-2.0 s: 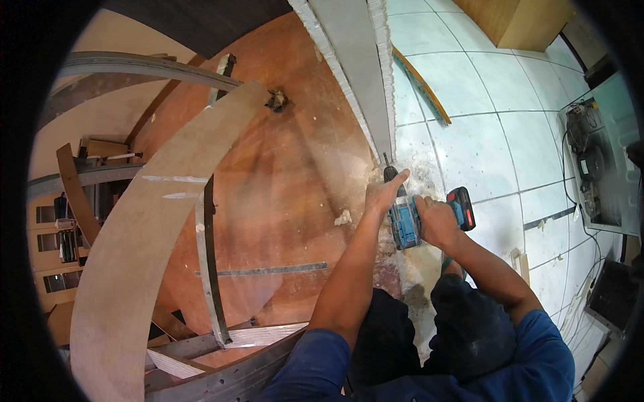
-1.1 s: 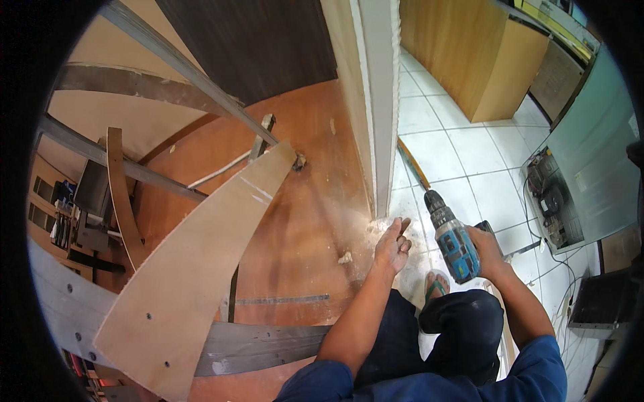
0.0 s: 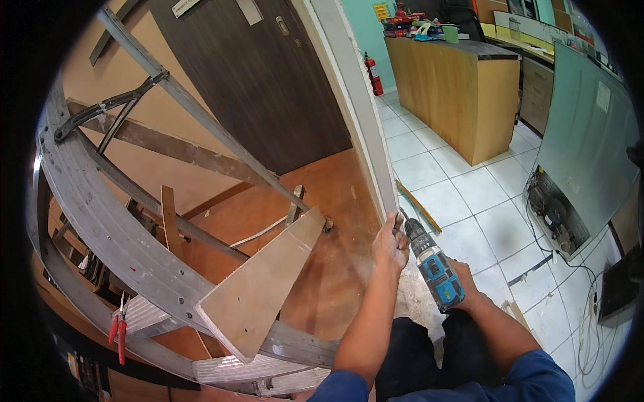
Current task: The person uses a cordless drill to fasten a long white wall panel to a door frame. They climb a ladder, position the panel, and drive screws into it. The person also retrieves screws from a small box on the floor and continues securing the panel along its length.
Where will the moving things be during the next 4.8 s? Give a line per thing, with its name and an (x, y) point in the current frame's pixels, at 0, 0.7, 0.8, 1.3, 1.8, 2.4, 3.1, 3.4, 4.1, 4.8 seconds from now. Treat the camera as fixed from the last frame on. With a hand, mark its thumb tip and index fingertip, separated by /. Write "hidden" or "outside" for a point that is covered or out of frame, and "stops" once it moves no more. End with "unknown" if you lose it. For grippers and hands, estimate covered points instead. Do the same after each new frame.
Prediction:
blue cordless drill: (436, 271) (437, 268) (442, 261) (441, 255) (420, 245) (414, 236) (407, 239) (409, 238) (407, 235) (405, 233)
small black screw: hidden (395, 209) (395, 204) (395, 199) (385, 181) (384, 181) (382, 176) stops
left hand: (390, 211)/(399, 214) (388, 204)/(397, 203) (387, 202)/(396, 203) (387, 194)/(396, 199) (381, 179)/(392, 187) (377, 175)/(390, 182) (374, 193)/(397, 203) (374, 188)/(402, 198) stops
right hand: (429, 286)/(432, 270) (429, 289)/(432, 267) (429, 277)/(433, 265) (431, 269)/(435, 262) (421, 268)/(423, 244) (410, 259)/(417, 238) (406, 256)/(416, 240) (409, 254)/(414, 233) stops

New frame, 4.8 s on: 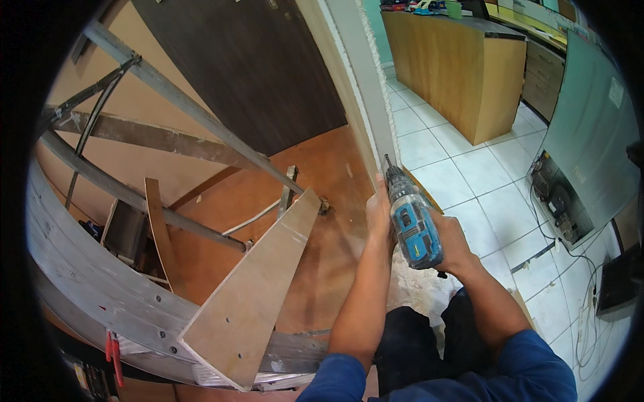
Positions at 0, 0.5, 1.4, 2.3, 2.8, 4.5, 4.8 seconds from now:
blue cordless drill: (414, 224) (438, 233) (480, 268) (543, 290) (533, 285) outside outside
left hand: (377, 171)/(408, 183) (379, 165)/(363, 164) (393, 246)/(375, 246) outside outside unknown
right hand: (414, 245)/(422, 221) (426, 254)/(433, 230) (489, 282)/(492, 269) (555, 304)/(559, 296) (555, 282)/(555, 269) outside outside

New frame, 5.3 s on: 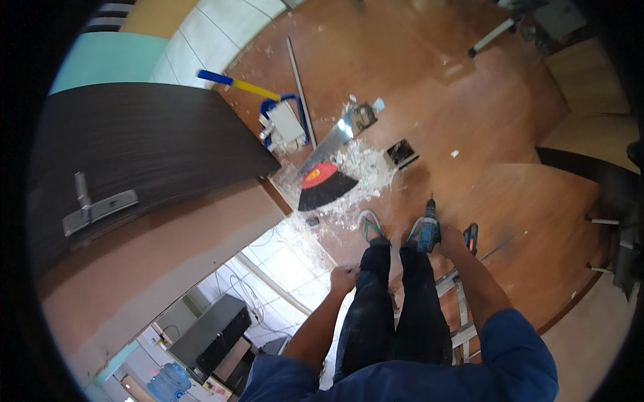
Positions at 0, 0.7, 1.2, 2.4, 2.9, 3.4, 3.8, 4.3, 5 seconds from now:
blue cordless drill: (429, 231) (398, 192) (405, 189) stops
left hand: (359, 269)/(356, 267) (387, 183)/(386, 184) (387, 218)/(383, 210) (363, 330)/(365, 315) (351, 319)/(356, 317) (318, 293)/(318, 290) (375, 251)/(371, 250) (424, 208)/(412, 209) (443, 248)/(436, 248)
right hand: (440, 245)/(443, 224) (411, 194)/(402, 178) (429, 240)/(431, 230) (415, 292)/(416, 276) (501, 276)/(513, 268) (460, 278)/(467, 258) (516, 216)/(514, 203) (550, 216)/(547, 216) (509, 106)/(502, 101)

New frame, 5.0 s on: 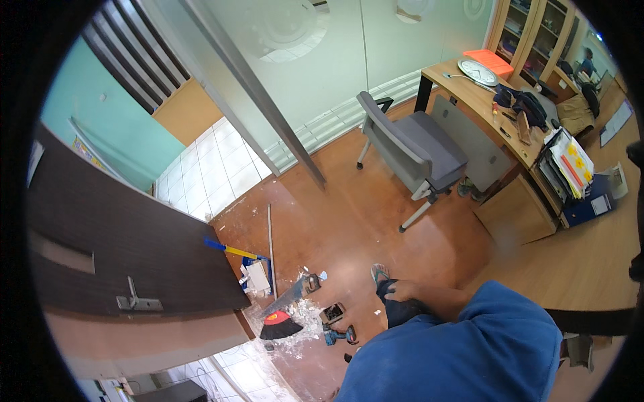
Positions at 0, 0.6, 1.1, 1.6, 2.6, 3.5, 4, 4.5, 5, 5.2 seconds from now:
left hand: (344, 377)/(341, 377) (331, 349)/(322, 356) (274, 281)/(266, 284) (246, 276)/(249, 285) (177, 196)/(182, 202) (182, 167)/(185, 176) (174, 170)/(179, 177) (177, 160)/(185, 163) (177, 139)/(184, 143) (183, 135)/(190, 138)
right hand: (386, 297)/(389, 289) (440, 265)/(443, 260) (378, 202)/(380, 198) (276, 180)/(280, 178) (232, 139)/(237, 138) (204, 127)/(208, 123) (179, 142)/(181, 141) (170, 150)/(172, 149) (167, 147)/(168, 145) (166, 150)/(167, 150)

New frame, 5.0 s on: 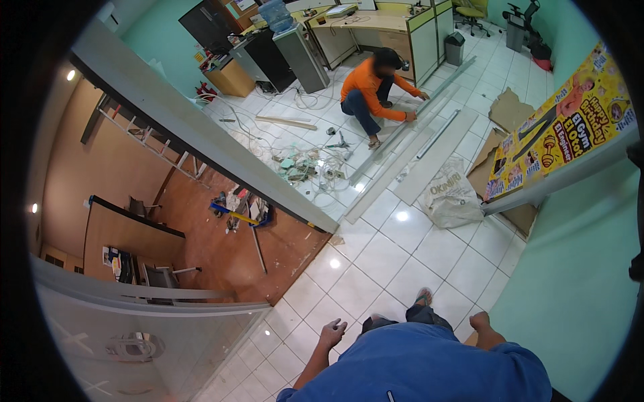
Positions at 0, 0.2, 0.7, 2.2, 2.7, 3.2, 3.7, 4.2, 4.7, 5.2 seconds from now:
left hand: (345, 324)/(338, 320) (338, 333)/(332, 331) (345, 359)/(343, 362) (370, 332)/(360, 334) (374, 334)/(365, 337) (378, 335)/(368, 338) (379, 337)/(368, 340) (377, 339)/(367, 342) (378, 342)/(366, 342) (384, 343)/(374, 345)
right hand: (469, 316)/(474, 320) (451, 308)/(456, 309) (445, 292)/(451, 290) (457, 264)/(460, 264) (460, 263)/(465, 264) (452, 259)/(456, 260) (454, 261)/(458, 262) (451, 264)/(455, 263) (455, 268)/(457, 266) (458, 267)/(460, 264)

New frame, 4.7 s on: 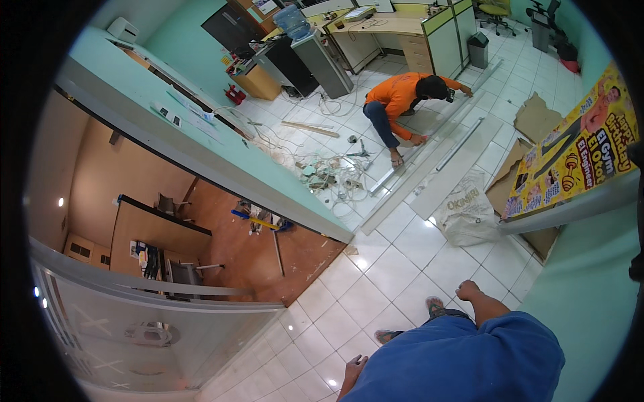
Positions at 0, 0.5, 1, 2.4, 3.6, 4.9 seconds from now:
left hand: (367, 357)/(358, 354) (372, 359)/(364, 358) (375, 361)/(368, 362) (299, 347)/(304, 350) (238, 290)/(242, 293) (203, 232)/(206, 236)
right hand: (456, 294)/(460, 291) (459, 293)/(463, 289) (460, 290)/(464, 287) (330, 263)/(335, 259) (259, 221)/(265, 219) (240, 205)/(245, 205)

